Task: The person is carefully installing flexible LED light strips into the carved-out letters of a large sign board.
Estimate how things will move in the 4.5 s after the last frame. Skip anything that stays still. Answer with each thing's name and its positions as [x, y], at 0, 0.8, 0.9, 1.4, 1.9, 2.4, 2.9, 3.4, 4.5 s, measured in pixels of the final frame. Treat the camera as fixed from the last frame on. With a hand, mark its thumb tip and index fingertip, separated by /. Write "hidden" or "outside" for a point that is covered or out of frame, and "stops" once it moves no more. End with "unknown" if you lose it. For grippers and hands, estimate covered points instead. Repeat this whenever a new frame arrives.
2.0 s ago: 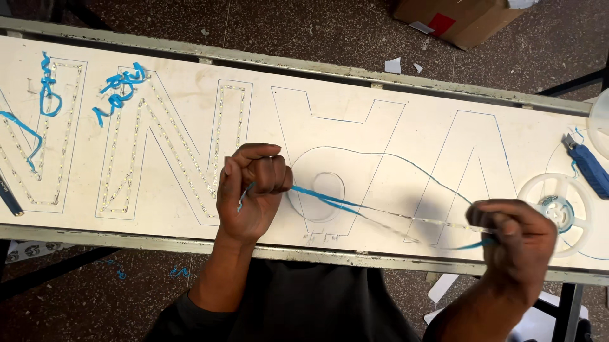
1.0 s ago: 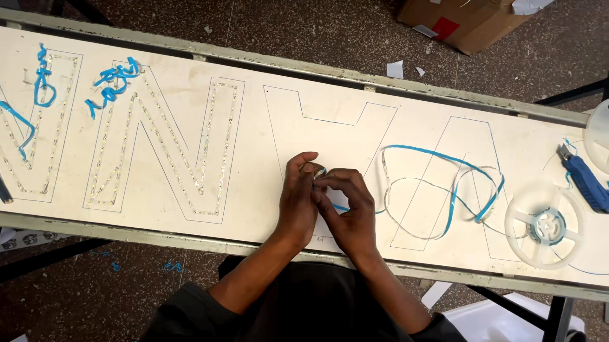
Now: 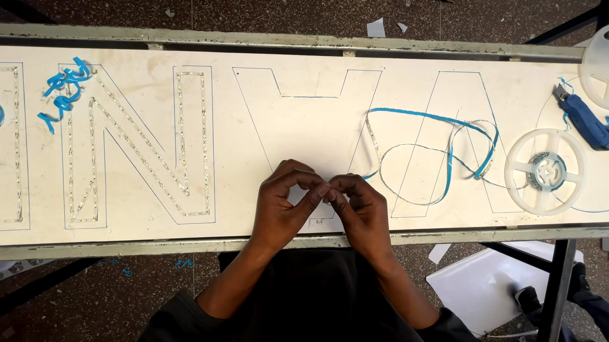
LED strip with blue backing: [419, 114] [426, 118] [425, 117] [418, 116] [415, 117] [410, 169] [411, 128] [402, 127] [394, 128]
left hand: [329, 186]/[328, 181] [335, 189]/[333, 191] [333, 188]/[327, 185] [331, 195]/[328, 186] [323, 201]/[321, 197] [302, 197]/[302, 197] [314, 216]/[312, 208] [294, 208]/[292, 204] [271, 220]/[291, 209]
right hand: [329, 192]/[328, 189] [344, 193]/[343, 192] [344, 192]/[344, 190] [340, 193]/[340, 191] [333, 201]/[325, 193] [449, 161]/[444, 164] [333, 221]/[351, 179] [316, 213]/[316, 212] [303, 212]/[310, 213]

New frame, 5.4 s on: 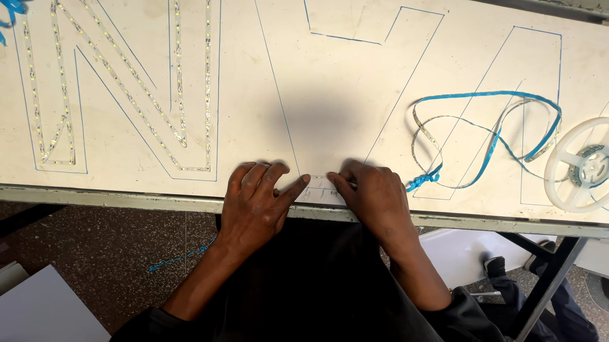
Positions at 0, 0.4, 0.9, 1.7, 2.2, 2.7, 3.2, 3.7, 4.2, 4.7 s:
LED strip with blue backing: [452, 96] [454, 96] [460, 95] [458, 94] [459, 93] [474, 92] [463, 92] [465, 93] [478, 93] [499, 99]
left hand: [282, 188]/[307, 177] [283, 188]/[309, 176] [289, 188]/[308, 178] [290, 188]/[309, 177] [304, 194]/[318, 175] [328, 204]/[341, 178] [329, 209]/[343, 183] [328, 206]/[343, 185] [319, 199]/[350, 188] [321, 199]/[346, 188]
right hand: [331, 176]/[344, 188] [333, 179]/[345, 190] [336, 176]/[349, 186] [338, 177]/[351, 191] [338, 177]/[349, 189] [370, 181]/[369, 178] [357, 167]/[364, 165] [348, 161]/[358, 158] [362, 156]/[366, 152] [404, 133]/[390, 128]

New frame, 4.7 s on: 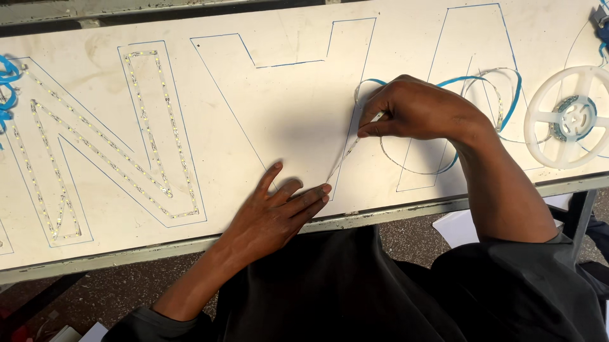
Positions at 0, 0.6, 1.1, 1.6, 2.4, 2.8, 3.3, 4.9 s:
LED strip with blue backing: [442, 84] [439, 89] [443, 89] [433, 94] [440, 92] [446, 90] [459, 88] [433, 31]
left hand: [306, 214]/[326, 199] [303, 215]/[325, 201] [305, 201]/[328, 193] [302, 203]/[327, 193] [322, 203]/[339, 171] [328, 199]/[341, 154] [333, 191]/[339, 157] [352, 150]/[349, 101]
right hand: [364, 136]/[350, 134] [358, 122]/[355, 116] [359, 140]/[374, 133] [341, 123]/[356, 113] [343, 114]/[353, 99] [343, 109]/[352, 97] [347, 89]/[356, 77] unknown

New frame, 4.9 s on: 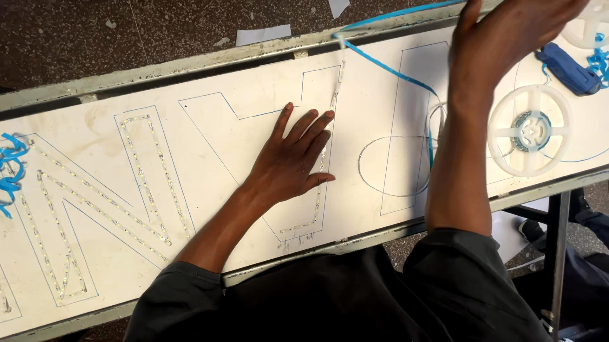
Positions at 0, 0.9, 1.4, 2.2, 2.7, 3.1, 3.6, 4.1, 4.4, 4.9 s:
LED strip with blue backing: [390, 70] [412, 75] [416, 75] [414, 72] [410, 71] [411, 73] [413, 76] [423, 77] [419, 67] [414, 70]
left hand: [335, 179]/[327, 135] [338, 169]/[332, 125] [340, 169]/[332, 127] [339, 167]/[333, 126] [338, 167]/[333, 124] [338, 167]/[334, 124] [315, 105]/[329, 91] [351, 59]/[337, 73] [334, 56]/[336, 70] [341, 68]/[329, 73]

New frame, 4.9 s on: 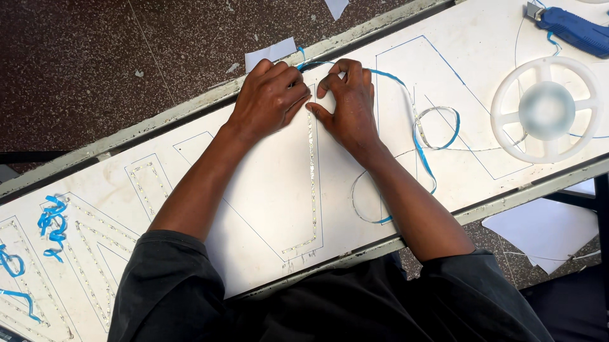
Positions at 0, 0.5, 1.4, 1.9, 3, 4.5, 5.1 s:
LED strip with blue backing: [383, 74] [372, 70] [355, 72] [350, 83] [344, 88] [334, 85] [326, 83]
left hand: [308, 88]/[296, 95] [295, 91]/[296, 94] [290, 95]/[292, 99] [273, 84]/[271, 96] [276, 103]/[285, 95] [283, 106]/[279, 115] [284, 121]/[281, 114]
right hand: [309, 108]/[322, 94] [307, 104]/[301, 99] [323, 112]/[305, 95] [329, 112]/[305, 91] [318, 114]/[303, 93] [311, 117]/[291, 101] [309, 110]/[285, 101]

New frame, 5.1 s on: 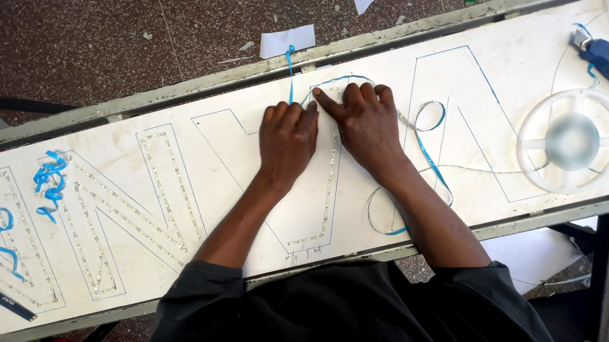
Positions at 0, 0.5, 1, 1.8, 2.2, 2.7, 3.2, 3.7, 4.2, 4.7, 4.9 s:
LED strip with blue backing: [366, 80] [346, 82] [344, 81] [345, 78] [342, 87] [337, 92] [335, 96] [337, 95] [336, 98] [338, 95] [331, 101]
left hand: [316, 112]/[314, 105] [313, 120]/[314, 109] [314, 127]/[315, 117] [321, 129]/[323, 118] [311, 134]/[314, 120] [315, 138]/[316, 124] [315, 150]/[318, 132] [313, 144]/[310, 135] [309, 134]/[300, 135] [307, 137]/[305, 135] [307, 136]/[305, 135]
right hand: [343, 104]/[320, 92] [337, 106]/[316, 96] [337, 105]/[318, 95] [340, 105]/[319, 95] [336, 113]/[314, 98] [340, 109]/[316, 97] [339, 113]/[315, 100] [340, 114]/[318, 99] [339, 113]/[315, 97] [339, 115]/[318, 100] [326, 130]/[318, 127]

